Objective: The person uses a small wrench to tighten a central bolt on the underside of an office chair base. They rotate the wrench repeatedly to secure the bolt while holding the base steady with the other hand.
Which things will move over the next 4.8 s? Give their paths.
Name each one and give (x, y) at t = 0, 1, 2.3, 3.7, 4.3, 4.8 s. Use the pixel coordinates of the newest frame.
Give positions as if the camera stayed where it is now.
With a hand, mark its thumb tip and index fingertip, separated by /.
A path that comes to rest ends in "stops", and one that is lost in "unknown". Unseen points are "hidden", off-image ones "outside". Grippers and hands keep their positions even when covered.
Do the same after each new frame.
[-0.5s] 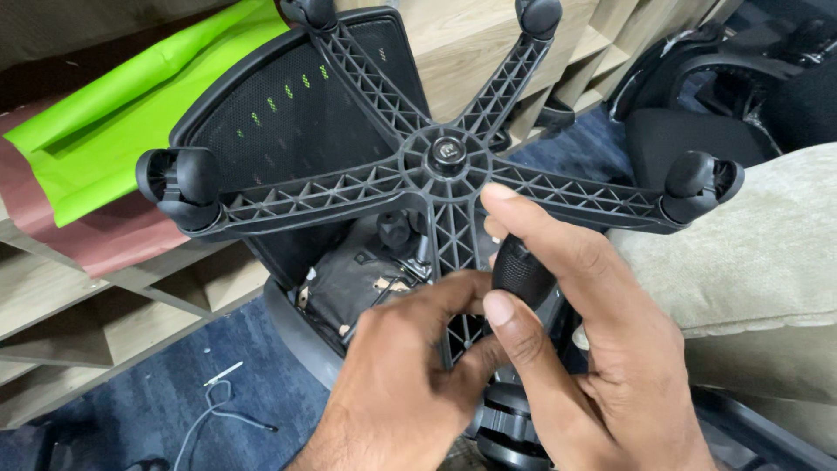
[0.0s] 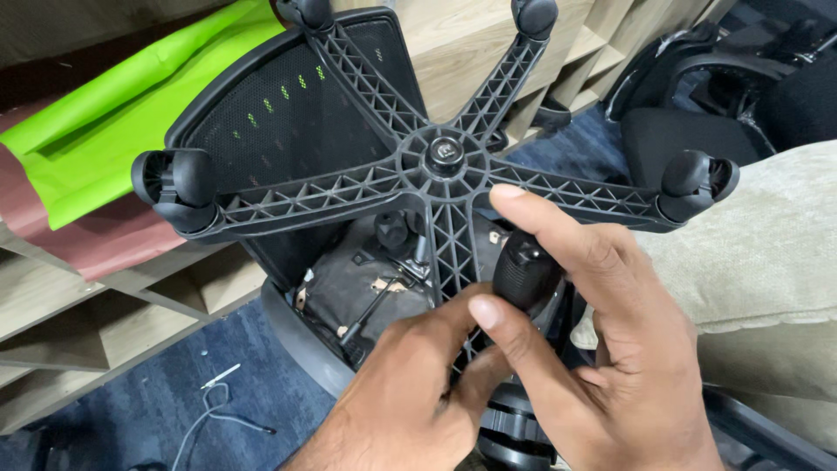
black-handled screwdriver: (524, 277) (512, 263) (514, 269) (510, 269) (532, 277) (584, 262)
left hand: (488, 364)/(507, 311) (490, 343)/(500, 280) (497, 332)/(481, 272) (512, 349)/(498, 336) (485, 372)/(472, 360) (475, 367)/(466, 346)
right hand: (481, 305)/(508, 194) (478, 304)/(515, 174) (498, 306)/(518, 208) (523, 315)/(517, 215) (507, 296)/(528, 201) (528, 292)/(641, 172)

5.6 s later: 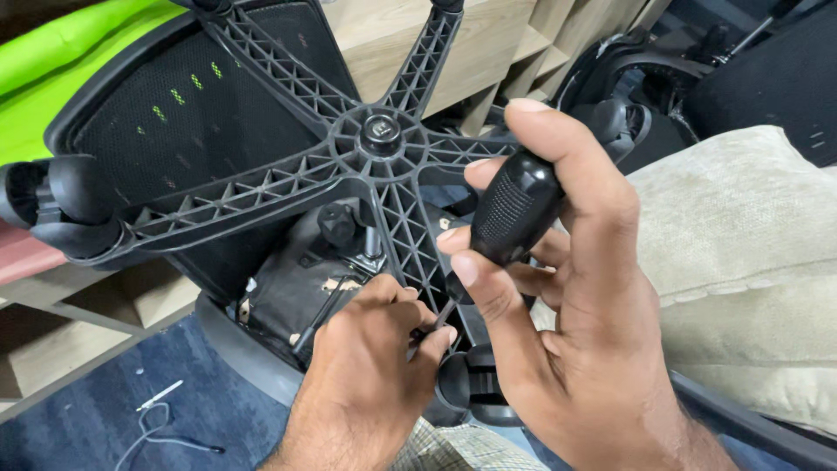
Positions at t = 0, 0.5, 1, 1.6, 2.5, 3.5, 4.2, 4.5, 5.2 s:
black-handled screwdriver: (504, 229) (497, 248) (479, 212) (475, 213) (452, 208) (438, 216) (425, 195) (398, 194) (421, 186)
left hand: (448, 342)/(431, 329) (446, 337)/(427, 318) (454, 310)/(437, 259) (471, 280)/(448, 243) (448, 267)/(431, 243) (444, 291)/(459, 243) (426, 267)/(402, 246) (428, 262)/(421, 198) (430, 271)/(435, 242)
right hand: (469, 265)/(537, 126) (455, 282)/(520, 164) (440, 228)/(465, 148) (439, 232)/(459, 135) (426, 245)/(438, 132) (420, 256)/(410, 134) (388, 236)/(399, 108) (367, 230)/(365, 123) (399, 211)/(388, 117)

